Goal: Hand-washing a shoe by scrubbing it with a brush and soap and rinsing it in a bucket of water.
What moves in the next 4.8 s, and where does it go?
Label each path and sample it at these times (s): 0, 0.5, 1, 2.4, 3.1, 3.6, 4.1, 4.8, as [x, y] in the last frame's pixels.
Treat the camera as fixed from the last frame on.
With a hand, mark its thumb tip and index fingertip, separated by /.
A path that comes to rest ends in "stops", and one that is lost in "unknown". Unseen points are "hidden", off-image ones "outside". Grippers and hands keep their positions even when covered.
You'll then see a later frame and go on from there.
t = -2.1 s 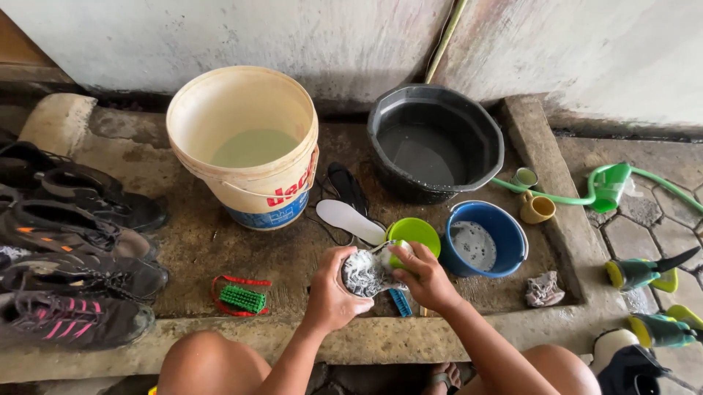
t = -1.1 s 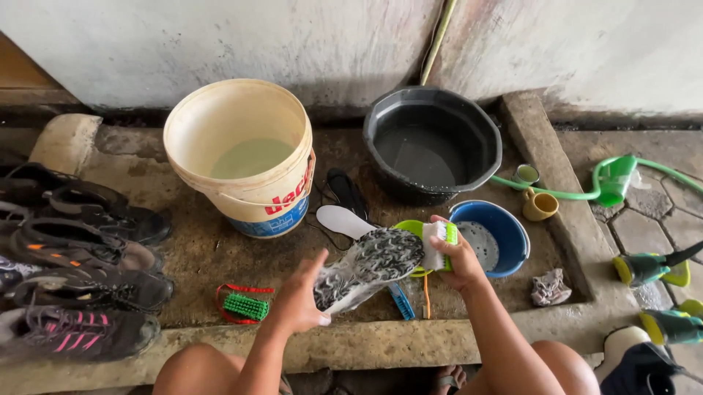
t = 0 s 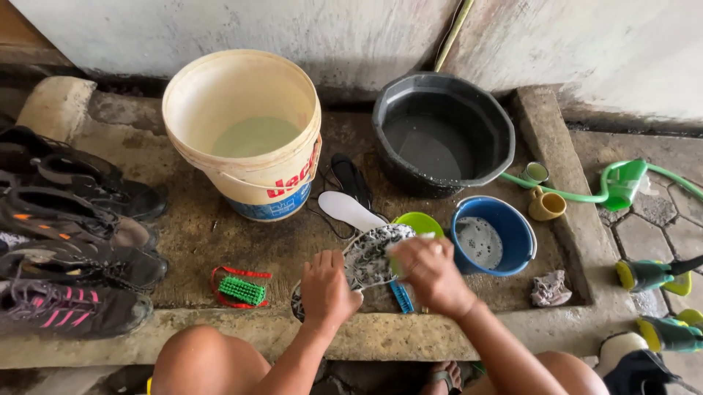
soapy dark sneaker with white midsole: [357, 267] [352, 266] [355, 265] [358, 275] [363, 281] [361, 279] stops
lime green scrub brush with white bristles: [402, 257] [400, 261] [409, 247] [383, 266] [391, 255] [396, 248] [404, 244] [390, 264]
left hand: [348, 291]/[339, 260] [347, 287]/[337, 258] [346, 290]/[335, 261] [354, 292]/[347, 267] [357, 297]/[354, 274] [353, 294]/[350, 271] [354, 296]/[348, 267] [355, 294]/[344, 266]
right hand: [394, 276]/[393, 251] [385, 281]/[371, 267] [411, 258]/[400, 245] [385, 270]/[370, 260] [379, 276]/[362, 266] [399, 258]/[387, 243] [401, 263]/[407, 230] [384, 268]/[396, 241]

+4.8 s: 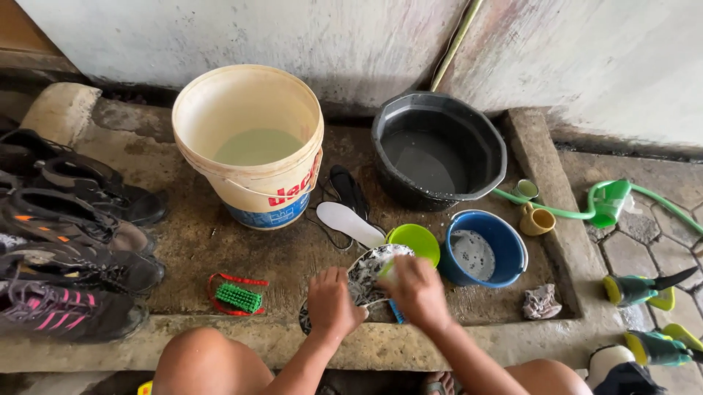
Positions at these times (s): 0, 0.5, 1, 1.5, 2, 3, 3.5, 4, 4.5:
soapy dark sneaker with white midsole: [358, 285] [360, 286] [359, 286] [360, 292] [362, 287] [365, 289] [367, 285] [378, 276] [381, 289]
lime green scrub brush with white bristles: [390, 272] [426, 258] [385, 282] [379, 285] [383, 284] [386, 272] [429, 254] [430, 263] [418, 271]
left hand: [355, 302]/[345, 274] [350, 303]/[344, 274] [356, 304]/[347, 273] [352, 302]/[347, 282] [358, 305]/[352, 281] [357, 304]/[354, 279] [358, 302]/[353, 271] [378, 302]/[348, 267] [381, 308]/[353, 273]
right hand: [384, 276]/[397, 250] [410, 259]/[425, 240] [384, 276]/[391, 259] [364, 298]/[371, 272] [374, 300]/[376, 273] [381, 277]/[389, 255] [416, 249]/[432, 233] [432, 249]/[436, 236] [417, 257]/[434, 237]

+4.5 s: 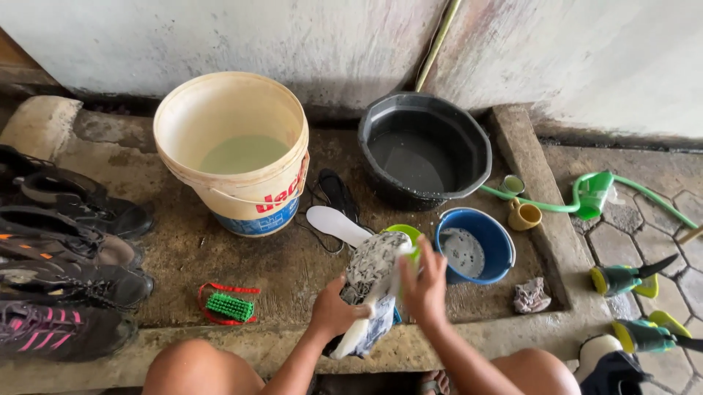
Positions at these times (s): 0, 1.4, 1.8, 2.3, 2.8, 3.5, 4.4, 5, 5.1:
soapy dark sneaker with white midsole: [371, 290] [370, 297] [367, 293] [371, 297] [383, 305] [371, 291] [357, 266] [345, 273] [345, 275]
lime green scrub brush with white bristles: [406, 270] [388, 272] [381, 271] [401, 246] [430, 249] [391, 281] [386, 280] [372, 291] [370, 292]
left hand: [372, 309]/[343, 275] [379, 306]/[348, 282] [375, 301]/[353, 282] [378, 309]/[353, 285] [384, 321]/[377, 296] [374, 299]/[363, 284] [362, 278]/[354, 259] [360, 296]/[330, 241] [354, 302]/[332, 249]
right hand: [404, 256]/[421, 235] [387, 259]/[396, 240] [374, 265]/[383, 239] [396, 240]/[404, 225] [429, 226]/[434, 218] [391, 259]/[398, 239] [382, 260]/[393, 239] [360, 283]/[366, 261] [360, 284]/[369, 262]

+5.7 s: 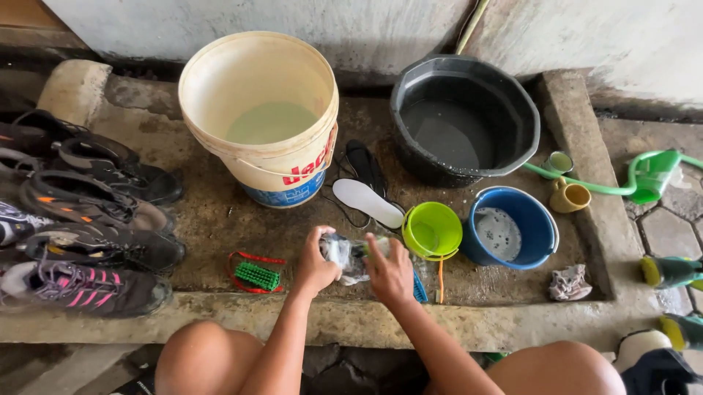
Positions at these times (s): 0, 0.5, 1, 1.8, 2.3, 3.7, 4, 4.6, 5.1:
soapy dark sneaker with white midsole: [351, 258] [345, 257] [337, 253] [339, 256] [345, 255] [334, 255] [343, 260] [348, 268] [346, 266]
lime green scrub brush with white bristles: [379, 252] [368, 250] [348, 259] [352, 259] [363, 254] [346, 265] [361, 245] [366, 248] [361, 254]
left hand: [336, 276]/[335, 233] [335, 281]/[333, 236] [335, 277]/[331, 235] [336, 264]/[343, 238] [336, 270]/[351, 239] [333, 266]/[341, 238] [331, 275]/[347, 241] [342, 284]/[347, 243] [342, 267]/[335, 232]
right hand: [366, 259]/[370, 234] [362, 261]/[364, 239] [350, 263]/[355, 240] [355, 263]/[361, 243] [363, 256]/[370, 238] [349, 255]/[354, 245] [361, 241]/[368, 229] [366, 246]/[371, 236] [357, 247]/[360, 228]

